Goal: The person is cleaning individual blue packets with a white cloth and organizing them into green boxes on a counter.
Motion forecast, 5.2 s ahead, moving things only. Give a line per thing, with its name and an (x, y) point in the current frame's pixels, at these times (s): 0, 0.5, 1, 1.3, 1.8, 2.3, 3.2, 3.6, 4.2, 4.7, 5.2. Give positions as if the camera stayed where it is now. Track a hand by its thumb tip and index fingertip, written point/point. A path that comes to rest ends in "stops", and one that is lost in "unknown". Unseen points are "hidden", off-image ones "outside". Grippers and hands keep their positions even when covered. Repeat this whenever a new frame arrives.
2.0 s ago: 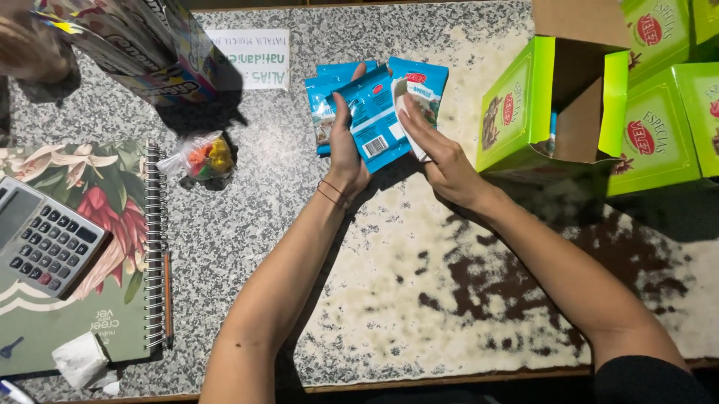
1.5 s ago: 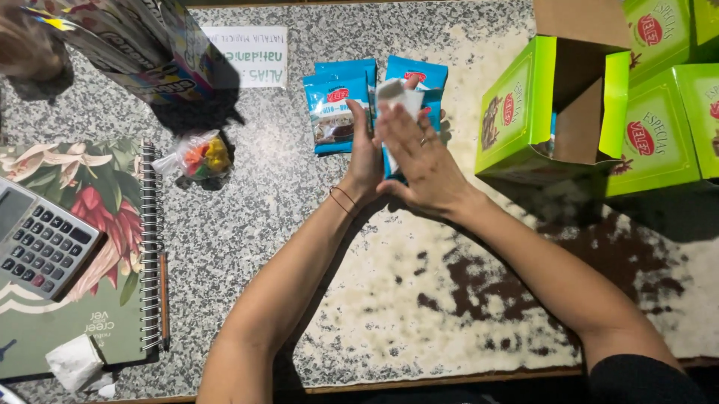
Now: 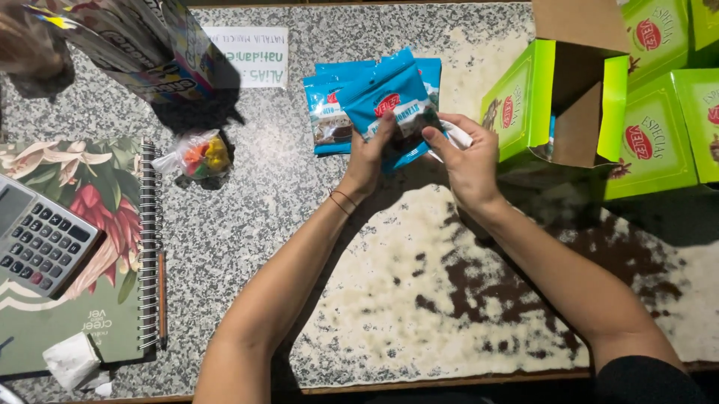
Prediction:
white cloth: (453, 136) (377, 131) (410, 94) (391, 109) (423, 90) (431, 84) outside (583, 55) (415, 114) (412, 108) (427, 110)
blue packet: (390, 110) (379, 97) (373, 97) (380, 99) (386, 116) (397, 121) (679, 75) (562, 110) (560, 138) stops
blue packet: (330, 114) (330, 114) (330, 114) (330, 114) (330, 114) (330, 114) (330, 114) (330, 114) (330, 114) (330, 115) (374, 94)
left hand: (394, 119)/(393, 93) (358, 97)/(393, 99) (344, 89)/(393, 86) (350, 92)/(395, 97) (344, 91)/(356, 95) (387, 95)/(424, 105) (372, 109)/(406, 98) (387, 109)/(407, 98) (385, 124)/(351, 83) (353, 126)/(333, 86) (386, 104)/(358, 61)
right hand: (423, 127)/(430, 112) (391, 171)/(366, 152) (423, 141)/(395, 112) (399, 160)/(380, 128) (373, 190)/(395, 108) (377, 171)/(404, 101) (701, 57)/(712, 32) (560, 115)/(557, 91) (453, 158)/(418, 132) (434, 149)/(410, 128) (423, 144)/(422, 112)

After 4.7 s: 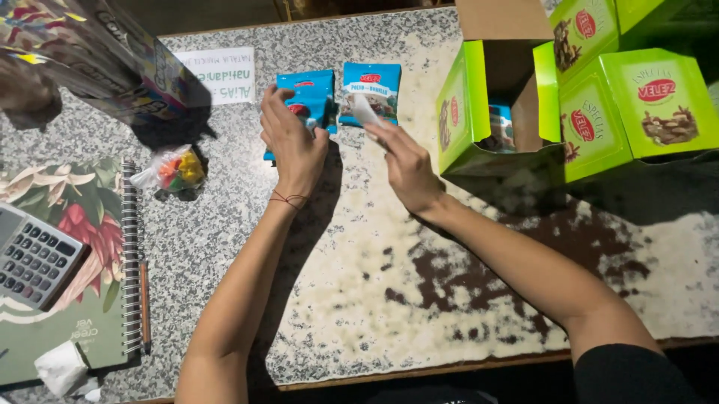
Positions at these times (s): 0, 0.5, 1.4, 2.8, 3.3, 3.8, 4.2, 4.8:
white cloth: (365, 111) (380, 111) (382, 115) (370, 106) (361, 114) (383, 86) (382, 93) (421, 143)
blue packet: (294, 123) (328, 100) (383, 129) (352, 108) (353, 115) (380, 128) (366, 121) (371, 110)
left hand: (318, 133)/(294, 96) (340, 109)/(309, 72) (359, 104)/(392, 118) (326, 101)/(366, 99) (333, 95)/(361, 102) (342, 111)/(387, 102) (332, 116)/(363, 87) (379, 121)/(359, 94)
right hand: (391, 147)/(364, 129) (380, 143)/(375, 113) (405, 148)/(386, 125) (349, 166)/(348, 120) (379, 145)/(363, 122) (359, 166)/(378, 99) (358, 165)/(383, 99) (389, 132)/(391, 128)

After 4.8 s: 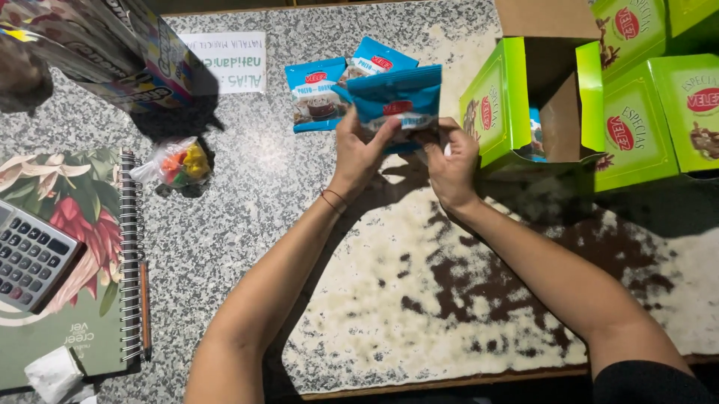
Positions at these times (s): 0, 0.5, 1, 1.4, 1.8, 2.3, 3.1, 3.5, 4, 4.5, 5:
white cloth: (446, 146) (397, 112) (393, 112) (394, 104) (393, 99) (381, 111) (425, 111) (557, 70) (580, 67) (543, 47) (419, 108)
blue packet: (395, 109) (358, 90) (359, 89) (369, 97) (373, 105) (405, 122) (391, 125) (477, 73) (550, 102) (538, 124) (545, 140)
blue packet: (380, 65) (380, 65) (380, 65) (380, 65) (380, 65) (380, 65) (380, 65) (380, 65) (380, 65) (380, 65) (393, 85)
left hand: (403, 121)/(382, 90) (346, 91)/(369, 96) (338, 91)/(382, 89) (352, 95)/(388, 102) (335, 96)/(391, 96) (345, 103)/(403, 102) (366, 109)/(388, 111) (348, 120)/(373, 94) (354, 114)/(375, 95) (392, 112)/(377, 91) (397, 86)/(391, 57)
right hand: (413, 132)/(414, 129) (406, 143)/(401, 117) (394, 150)/(369, 127) (410, 140)/(390, 110) (369, 176)/(381, 111) (363, 209)/(364, 132) (411, 121)/(424, 83) (522, 69)/(526, 57) (553, 91)/(550, 62) (565, 105)/(532, 66) (455, 164)/(414, 127)

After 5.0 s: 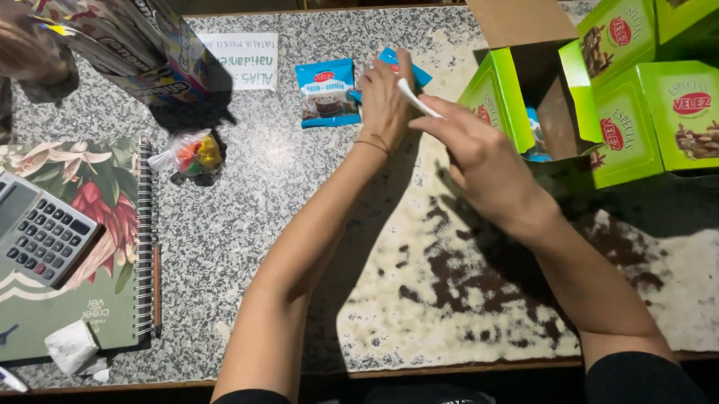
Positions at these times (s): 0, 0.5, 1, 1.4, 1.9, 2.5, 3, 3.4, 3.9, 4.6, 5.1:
white cloth: (418, 101) (395, 95) (398, 89) (379, 115) (406, 88) (413, 81) (387, 101) (409, 83) (389, 94) (428, 130) (373, 119)
blue packet: (393, 79) (387, 81) (366, 98) (360, 89) (370, 104) (381, 107) (405, 110) (379, 108) (366, 99) (374, 93) (367, 87)
left hand: (400, 85)/(395, 58) (381, 84)/(377, 68) (357, 90)/(384, 93) (338, 89)/(390, 98) (357, 90)/(386, 86) (358, 89)/(400, 86) (344, 89)/(407, 91) (327, 87)/(401, 75) (320, 89)/(373, 69) (364, 91)/(381, 81) (355, 88)/(386, 90)
right hand: (450, 155)/(412, 118) (425, 131)/(407, 94) (421, 125)/(396, 101) (384, 152)/(364, 132) (429, 129)/(409, 95) (402, 127)/(412, 80) (369, 174)/(369, 115) (369, 163)/(405, 87) (361, 176)/(383, 103) (418, 117)/(422, 103) (399, 151)/(367, 129)

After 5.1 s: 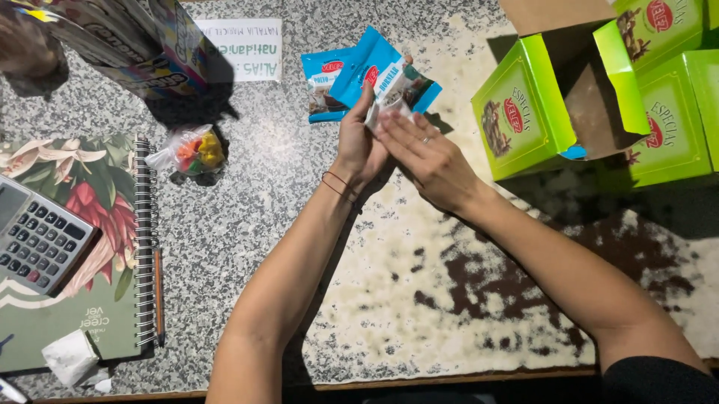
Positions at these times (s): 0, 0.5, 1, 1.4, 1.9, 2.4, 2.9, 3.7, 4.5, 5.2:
white cloth: (388, 114) (399, 94) (411, 88) (401, 92) (450, 100) hidden hidden (385, 148) (408, 104) (397, 113)
blue packet: (385, 81) (392, 85) (404, 98) (430, 104) (412, 116) (658, 50) (563, 82) (576, 106) stops
blue packet: (326, 85) (326, 85) (326, 85) (326, 85) (326, 85) (326, 85) (326, 85) (338, 77) (393, 80) (383, 77)
left hand: (368, 80)/(401, 82) (372, 79)/(410, 86) (356, 80)/(389, 79) (358, 86)/(404, 80) (372, 95)/(379, 92) (362, 98)/(407, 77) (397, 95)/(406, 78) (343, 94)/(330, 63) (381, 78)/(397, 76) (359, 79)/(391, 92)
right hand: (415, 148)/(382, 127) (414, 147)/(393, 116) (380, 183)/(396, 101) (373, 186)/(381, 111) (416, 117)/(445, 64) outside/(718, 37) (582, 94)/(568, 52) (386, 181)/(376, 162) (415, 138)/(392, 124) (405, 148)/(375, 129)

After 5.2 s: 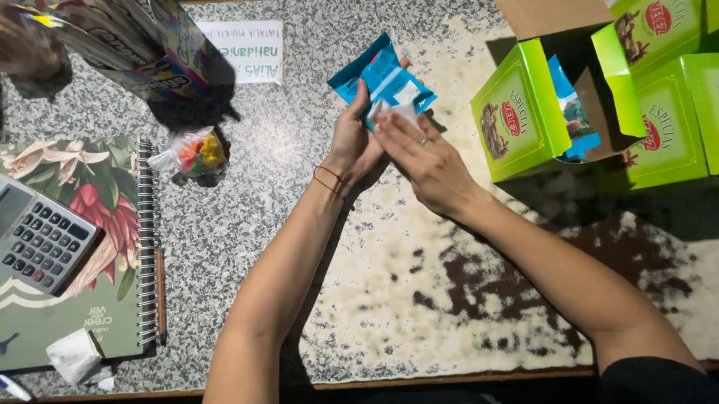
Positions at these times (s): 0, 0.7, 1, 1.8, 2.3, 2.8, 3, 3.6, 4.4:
white cloth: (397, 117) (402, 101) (421, 79) (421, 85) (405, 112) (466, 132) (451, 132) (399, 124) (404, 105)
blue packet: (382, 82) (403, 101) (400, 109) (416, 119) (394, 103) (414, 96) (398, 96) (378, 91) (394, 101)
left hand: (359, 83)/(390, 96) (381, 86)/(408, 87) (378, 83)/(411, 86) (399, 94)/(434, 103) (350, 88)/(392, 63) (441, 121)/(416, 78) (400, 96)/(414, 78) (358, 78)/(403, 66) (366, 74)/(421, 79)
right hand: (404, 151)/(374, 132) (380, 167)/(380, 116) (384, 153)/(404, 93) (389, 158)/(415, 90) (392, 154)/(404, 99) (443, 137)/(438, 136) (423, 121)/(420, 131) (421, 151)/(383, 121) (384, 171)/(391, 106)

